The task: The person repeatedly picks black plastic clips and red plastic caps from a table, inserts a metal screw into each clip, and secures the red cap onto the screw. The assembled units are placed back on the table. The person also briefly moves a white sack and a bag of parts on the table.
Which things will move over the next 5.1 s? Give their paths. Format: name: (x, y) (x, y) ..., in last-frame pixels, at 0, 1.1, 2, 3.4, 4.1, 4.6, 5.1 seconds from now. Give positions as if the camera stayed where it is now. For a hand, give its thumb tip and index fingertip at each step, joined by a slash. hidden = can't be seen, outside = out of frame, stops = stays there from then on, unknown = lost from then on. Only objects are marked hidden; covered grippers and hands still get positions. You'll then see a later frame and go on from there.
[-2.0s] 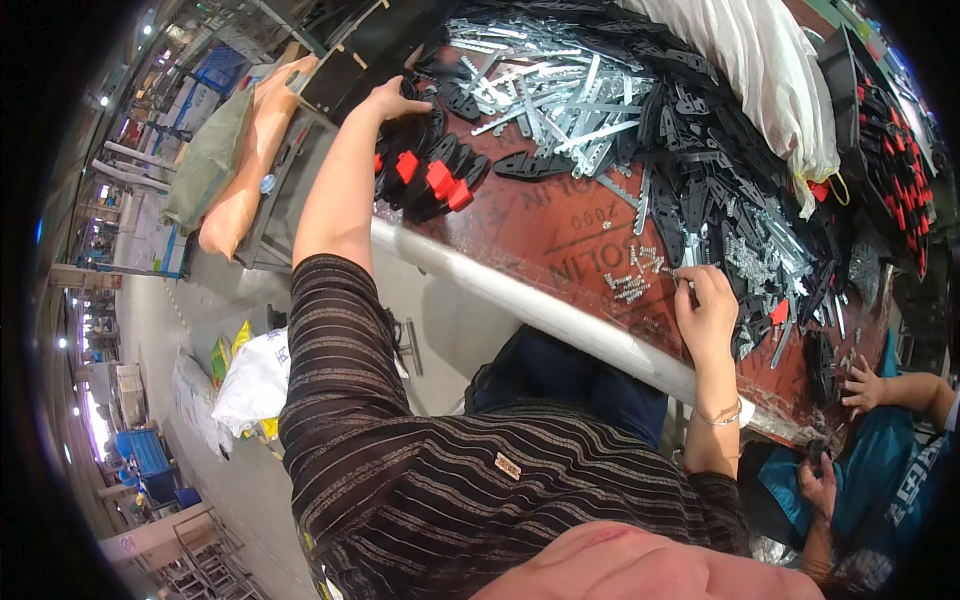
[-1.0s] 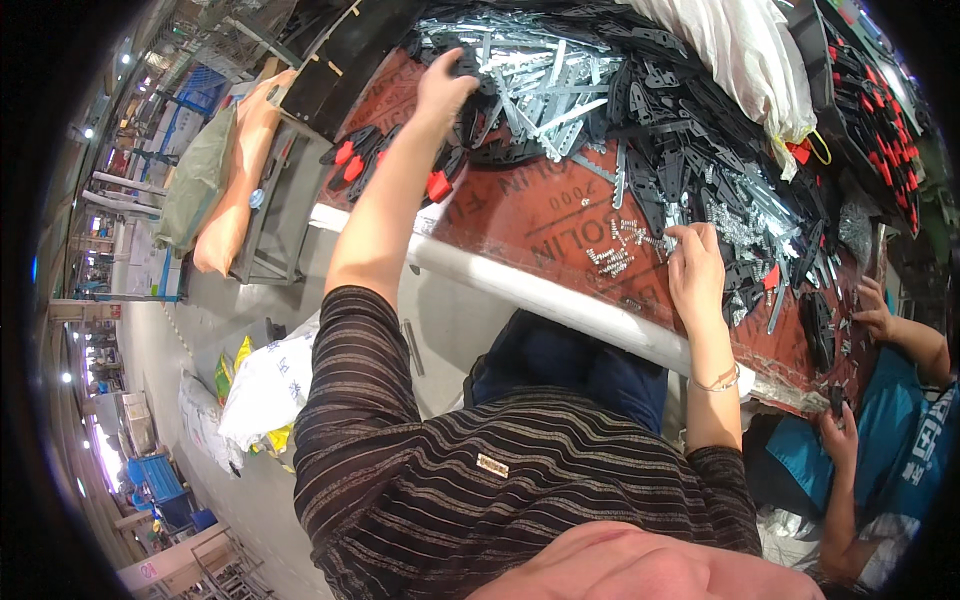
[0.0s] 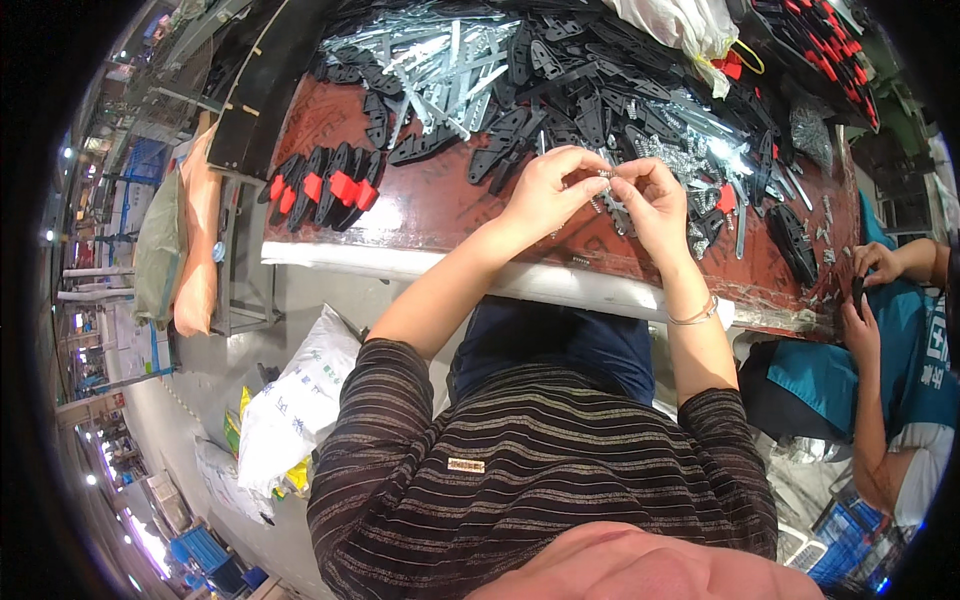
black plastic clip plate: hidden hidden (600, 150) (599, 159) (590, 148) (575, 144) (558, 195)
red plastic cap: hidden hidden hidden hidden hidden (674, 130) (604, 213)
left hand: (599, 183)/(603, 168) (575, 125)/(568, 99) (594, 157)/(597, 146) (596, 165)/(603, 154) (603, 146)/(602, 132) (589, 141)/(589, 129) (580, 197)/(576, 177)
right hand: (613, 181)/(618, 176) (627, 174)/(627, 168) (629, 170)/(628, 164) (617, 176)/(618, 169) (722, 62)/(742, 62) (677, 132)/(677, 119) (613, 236)/(603, 225)

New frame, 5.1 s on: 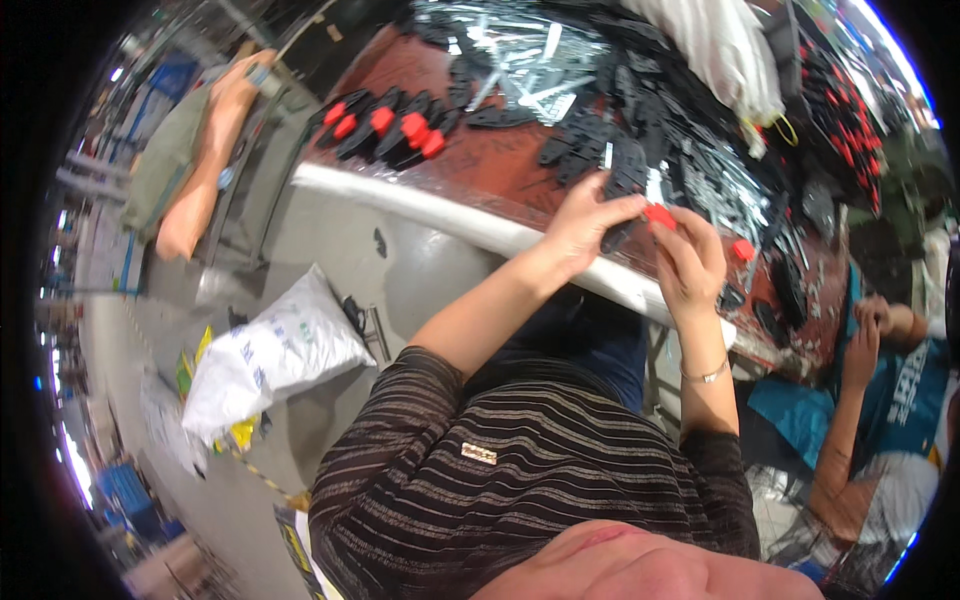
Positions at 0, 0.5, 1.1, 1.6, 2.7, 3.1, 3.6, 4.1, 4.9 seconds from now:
black plastic clip plate: (622, 192) (606, 220) (585, 221) (573, 223) (606, 261) (598, 261) (584, 250) (571, 238) (573, 233)
red plastic cap: (660, 216) (639, 229) (627, 233) (614, 237) (619, 301) (616, 294) (611, 264) (595, 248) (592, 255)
left hand: (643, 198)/(640, 182) (621, 219)/(624, 215) (605, 216)/(607, 216) (586, 218)/(590, 217) (613, 278)/(618, 232) (607, 270)/(619, 243) (597, 267)/(602, 237) (590, 259)/(585, 230) (588, 268)/(577, 239)
right hand: (661, 238)/(660, 224) (636, 248)/(637, 237) (627, 251)/(626, 242) (613, 256)/(614, 247) (625, 243)/(619, 198) (624, 237)/(615, 200) (622, 224)/(605, 200) (602, 253)/(606, 261) (598, 256)/(601, 265)

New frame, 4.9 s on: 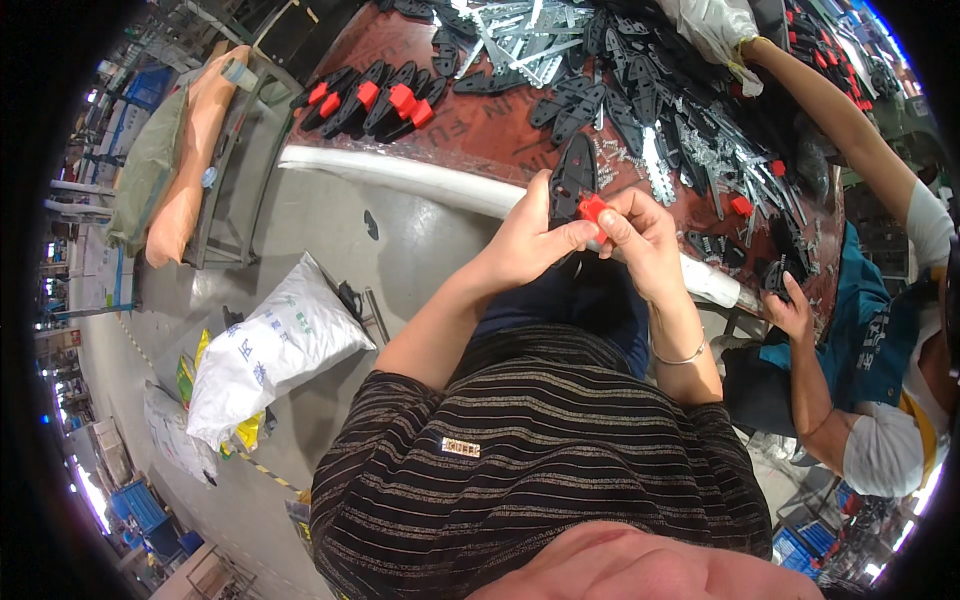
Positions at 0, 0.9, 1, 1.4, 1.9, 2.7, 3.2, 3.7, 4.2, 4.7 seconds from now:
black plastic clip plate: (573, 192) (595, 206) (594, 207) (600, 209) (352, 78) (327, 92) (327, 92) (327, 92) hidden hidden
red plastic cap: (594, 213) (607, 233) (606, 235) (598, 223) (367, 84) (331, 82) (331, 82) (331, 82) hidden hidden
left hand: (592, 225)/(578, 197) (608, 237)/(609, 188) (606, 233)/(601, 177) (597, 239)/(595, 178) (364, 86)/(344, 69) (285, 194)/(270, 180) (398, 326)/(367, 313) (408, 292)/(388, 276) (377, 295)/(370, 288) (357, 322)/(352, 312)
right hand: (601, 213)/(604, 222) (623, 157)/(590, 147) (623, 156)/(591, 149) (622, 151)/(601, 165) (581, 202)/(587, 187) (558, 211)/(559, 209) (571, 202)/(574, 199) (557, 207)/(559, 194) (367, 251)/(373, 228) (379, 236)/(397, 222)

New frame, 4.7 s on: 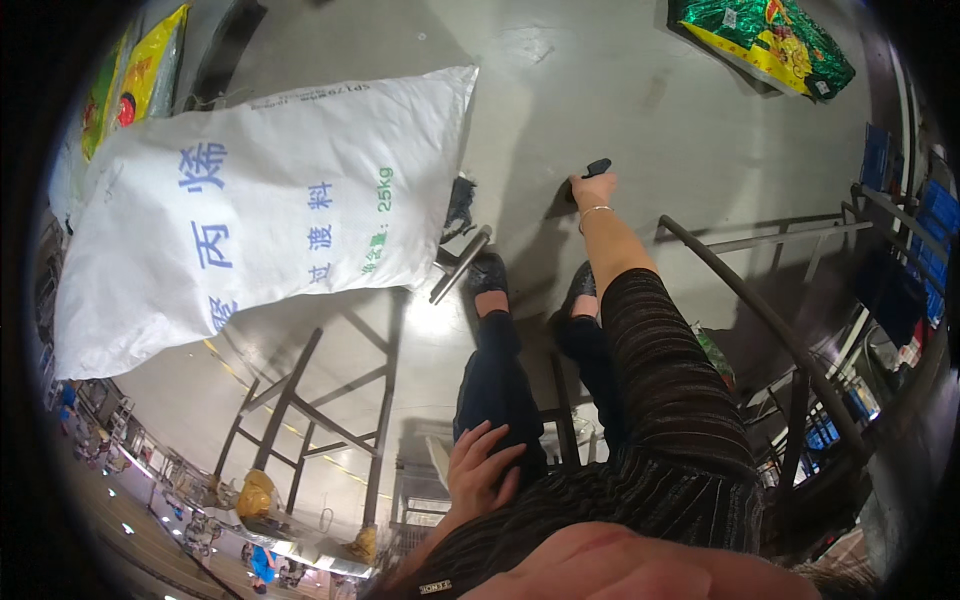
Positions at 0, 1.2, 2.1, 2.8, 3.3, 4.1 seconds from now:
black plastic clip plate: (591, 172) (802, 543) hidden hidden hidden hidden
black smartphone: hidden hidden hidden hidden (927, 376) (923, 351)
left hand: (515, 466)/(519, 444) (437, 252)/(436, 215) unknown
right hand: (565, 171)/(594, 183) (801, 532)/(803, 524) (863, 525)/(852, 533) (906, 458)/(890, 457) (902, 453)/(900, 450) (911, 451)/(905, 453)

